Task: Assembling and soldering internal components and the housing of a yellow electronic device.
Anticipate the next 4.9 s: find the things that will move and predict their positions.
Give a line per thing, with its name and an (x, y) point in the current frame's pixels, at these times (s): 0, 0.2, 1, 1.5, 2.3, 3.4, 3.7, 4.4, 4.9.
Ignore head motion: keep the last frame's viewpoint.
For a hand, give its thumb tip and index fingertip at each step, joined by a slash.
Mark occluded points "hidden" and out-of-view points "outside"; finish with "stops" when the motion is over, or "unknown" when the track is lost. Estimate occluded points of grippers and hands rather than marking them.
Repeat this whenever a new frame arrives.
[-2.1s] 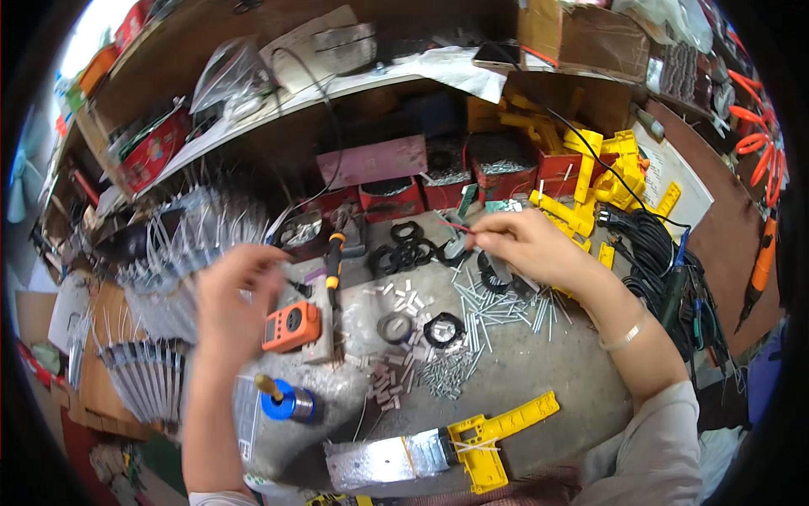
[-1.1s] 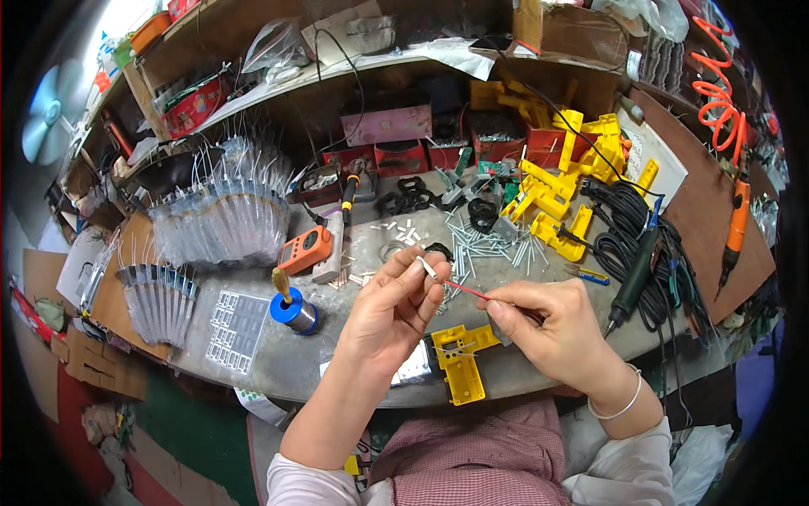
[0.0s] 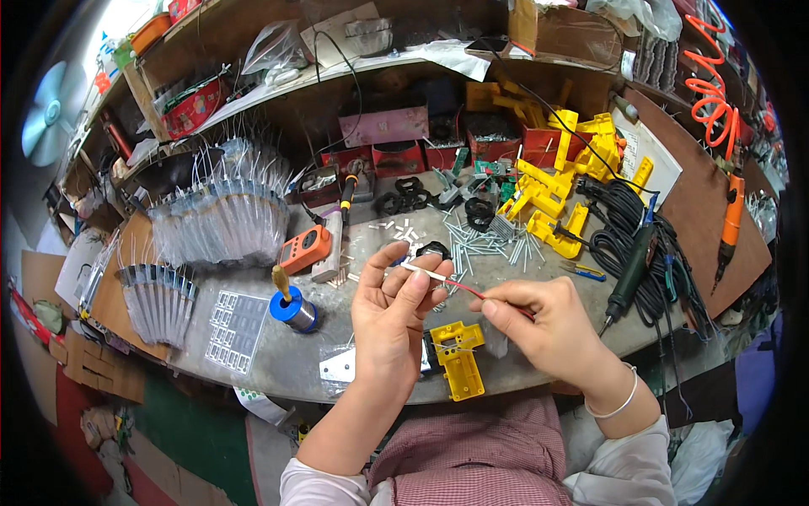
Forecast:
green circuit board with heatsink and red wire: (508, 329) (496, 348) (529, 359) (516, 362) (523, 370) (498, 337) (506, 347) (521, 331) (516, 345)
thin white sleeve tube: (423, 271) (426, 271) (419, 275) (437, 299) hidden (413, 313) (469, 286) (445, 285) hidden
left hand: (421, 270)/(402, 246) (424, 273)/(406, 245) (425, 287)/(417, 263) (434, 300)/(438, 289) (457, 344)/(467, 331) (422, 358)/(430, 348) (436, 358)/(433, 354) (436, 375)/(420, 334) (481, 305)/(477, 296)
right hand: (487, 310)/(482, 305) (485, 307)/(475, 317) (504, 308)/(490, 293) (483, 320)/(476, 309) (486, 348)/(487, 348) (513, 354)/(512, 345) (507, 362)/(516, 360) (528, 342)/(526, 345) (527, 355)/(529, 359)

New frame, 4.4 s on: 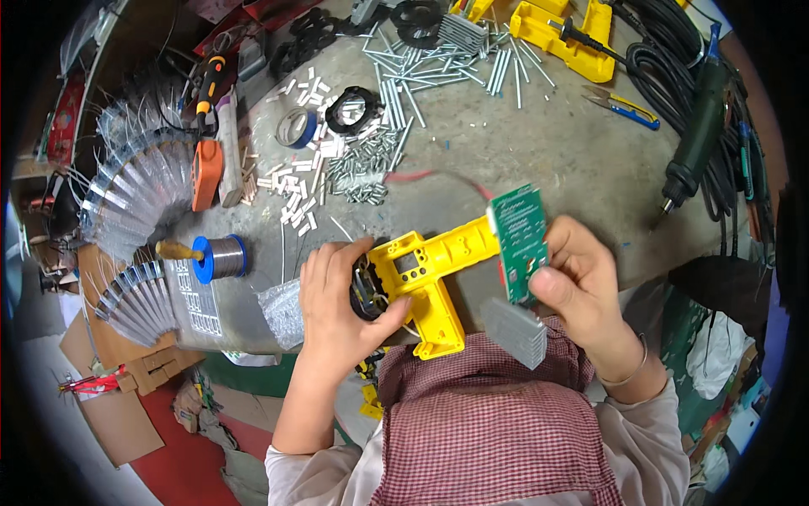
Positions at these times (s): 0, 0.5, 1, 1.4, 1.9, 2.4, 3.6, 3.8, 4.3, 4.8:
green circuit board with heatsink and red wire: (520, 243) (511, 271) (509, 250) (502, 266) (468, 288) (445, 308) (406, 302) (406, 302) (400, 303) (447, 292)
thin white sleeve tube: (360, 181) hidden hidden hidden hidden (370, 230) hidden hidden hidden (366, 225)
left hand: (404, 298)/(365, 246) (423, 222)/(420, 192) (430, 274)/(428, 261) (411, 284)/(413, 265) (387, 263)/(409, 245) (336, 288)/(369, 272) (343, 297)/(378, 275) (342, 306)/(378, 283) (348, 308)/(375, 287) (388, 296)/(385, 284)
right hand: (532, 273)/(531, 267) (530, 300)/(537, 293) (551, 264)/(524, 278) (521, 290)/(536, 287) (505, 316)/(526, 297) (500, 335)/(511, 306) (476, 340)/(463, 306) (478, 342)/(466, 307) (474, 346)/(456, 299) (483, 310)/(465, 261)

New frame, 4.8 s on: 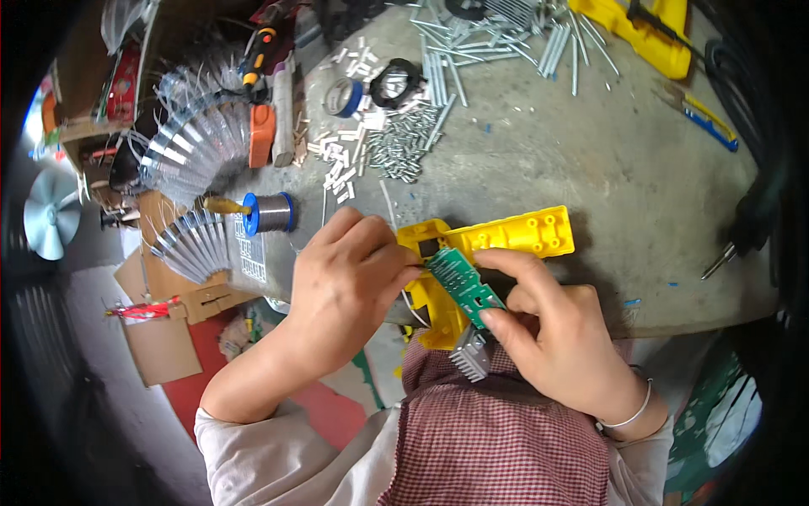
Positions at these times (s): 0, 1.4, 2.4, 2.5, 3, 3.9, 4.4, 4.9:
green circuit board with heatsink and red wire: (464, 286) (488, 262) (469, 256) (464, 245) (444, 243) (473, 254) (465, 260) (465, 255)
left hand: (407, 276)/(404, 263) (417, 241)/(415, 225) (397, 316)/(391, 313) (403, 291)/(401, 288) (430, 291)/(423, 278) (436, 284)/(437, 276) (438, 290)/(438, 281) (361, 220)/(343, 209)
right hand: (498, 314)/(487, 258) (489, 295)/(508, 245) (477, 295)/(480, 238) (484, 287)/(474, 226) (456, 299)/(459, 288) (487, 289)/(491, 262) (526, 163)/(526, 148) (303, 27)/(277, 11)

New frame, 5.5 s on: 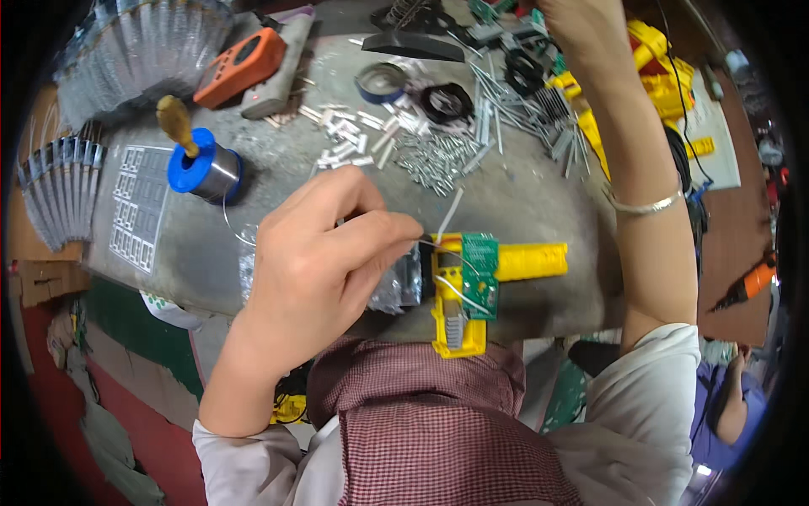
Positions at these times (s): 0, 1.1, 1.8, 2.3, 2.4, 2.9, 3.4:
black and orange soldering iron: hidden outside (600, 235) (595, 241) stops
strand of solder wire: (250, 243) (251, 258) (313, 264) (308, 264) (306, 267) (306, 255) (306, 255)
left hand: (387, 238)/(407, 218) (384, 251)/(395, 237) (435, 296)/(443, 289) (435, 298)/(444, 295) (436, 303)/(442, 299) (446, 298)/(454, 287) (454, 297)/(458, 291)
right hand: outside outside (615, 189)/(598, 192) (612, 200)/(599, 200) stops

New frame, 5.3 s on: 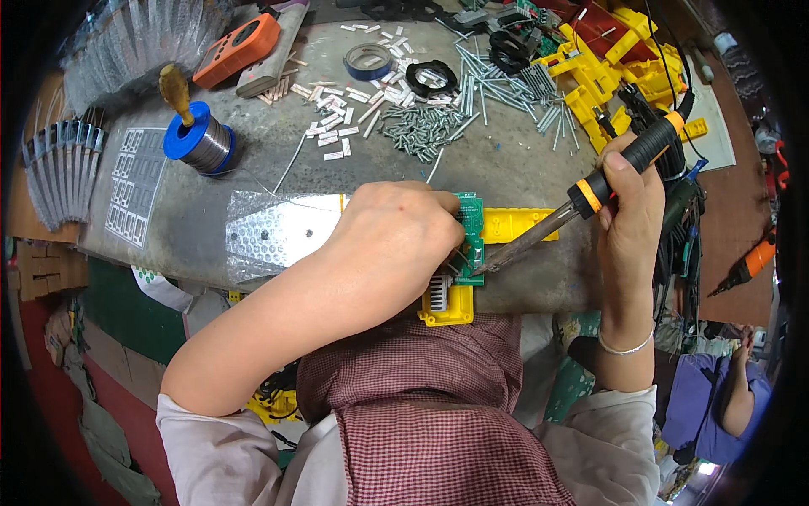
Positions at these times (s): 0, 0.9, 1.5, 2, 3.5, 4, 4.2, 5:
black and orange soldering iron: (594, 190) (604, 180) (585, 171) (577, 160) (564, 155) (565, 156) (570, 157) (578, 159)
left hand: (426, 253)/(432, 245) (423, 193)/(434, 175) (442, 255)/(448, 246) (448, 248)/(451, 241) stops
right hand: (610, 150)/(604, 153) (621, 141)/(609, 144) (596, 133)/(587, 140) (585, 124)/(578, 132) (565, 121)/(568, 139) (566, 120)/(571, 140) (573, 120)/(576, 140) (584, 121)/(582, 136)

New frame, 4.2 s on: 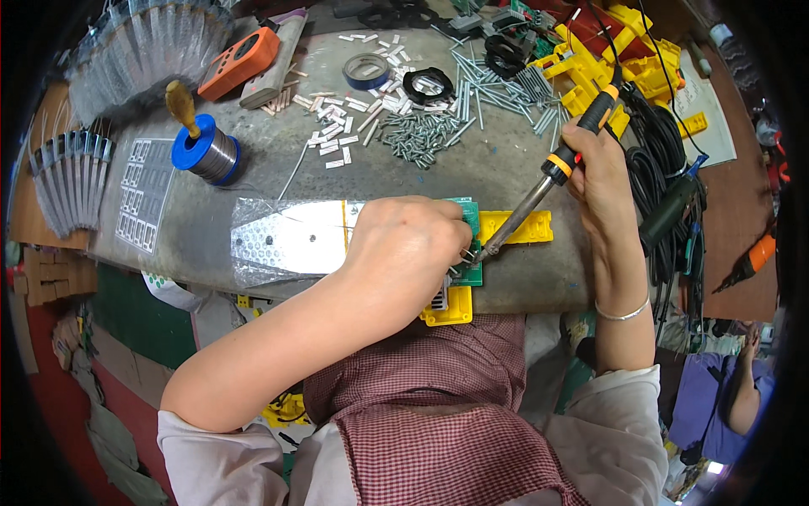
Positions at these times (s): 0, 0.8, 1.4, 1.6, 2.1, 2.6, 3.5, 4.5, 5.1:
green circuit board with heatsink and red wire: (473, 240) (473, 240) (473, 240) (473, 240) (473, 240) (473, 240) (463, 240) (459, 214) (460, 238)
yellow housing with bubble-wrapped metal blade: (450, 296) (450, 296) (450, 296) (450, 296) (450, 296) (450, 296) (450, 296) (429, 217) (428, 228)
black and orange soldering iron: (564, 158) (572, 160) (564, 156) (563, 155) (579, 152) (590, 155) (604, 163) (606, 160) (598, 161)
left hand: (445, 253)/(445, 245) (446, 253)/(445, 244) (448, 254)/(447, 245) (448, 254)/(447, 244) (447, 253)/(449, 243) (446, 252)/(446, 244) (435, 318)/(438, 268) (451, 289)/(438, 242) (435, 330)/(446, 265)
right hand: (566, 122)/(570, 141) (576, 122)/(576, 137) (560, 119)/(570, 139) (559, 118)/(569, 138) (579, 115)/(584, 132) (594, 116)/(595, 131) (611, 120)/(609, 137) (611, 120)/(609, 127) (602, 124)/(602, 136)

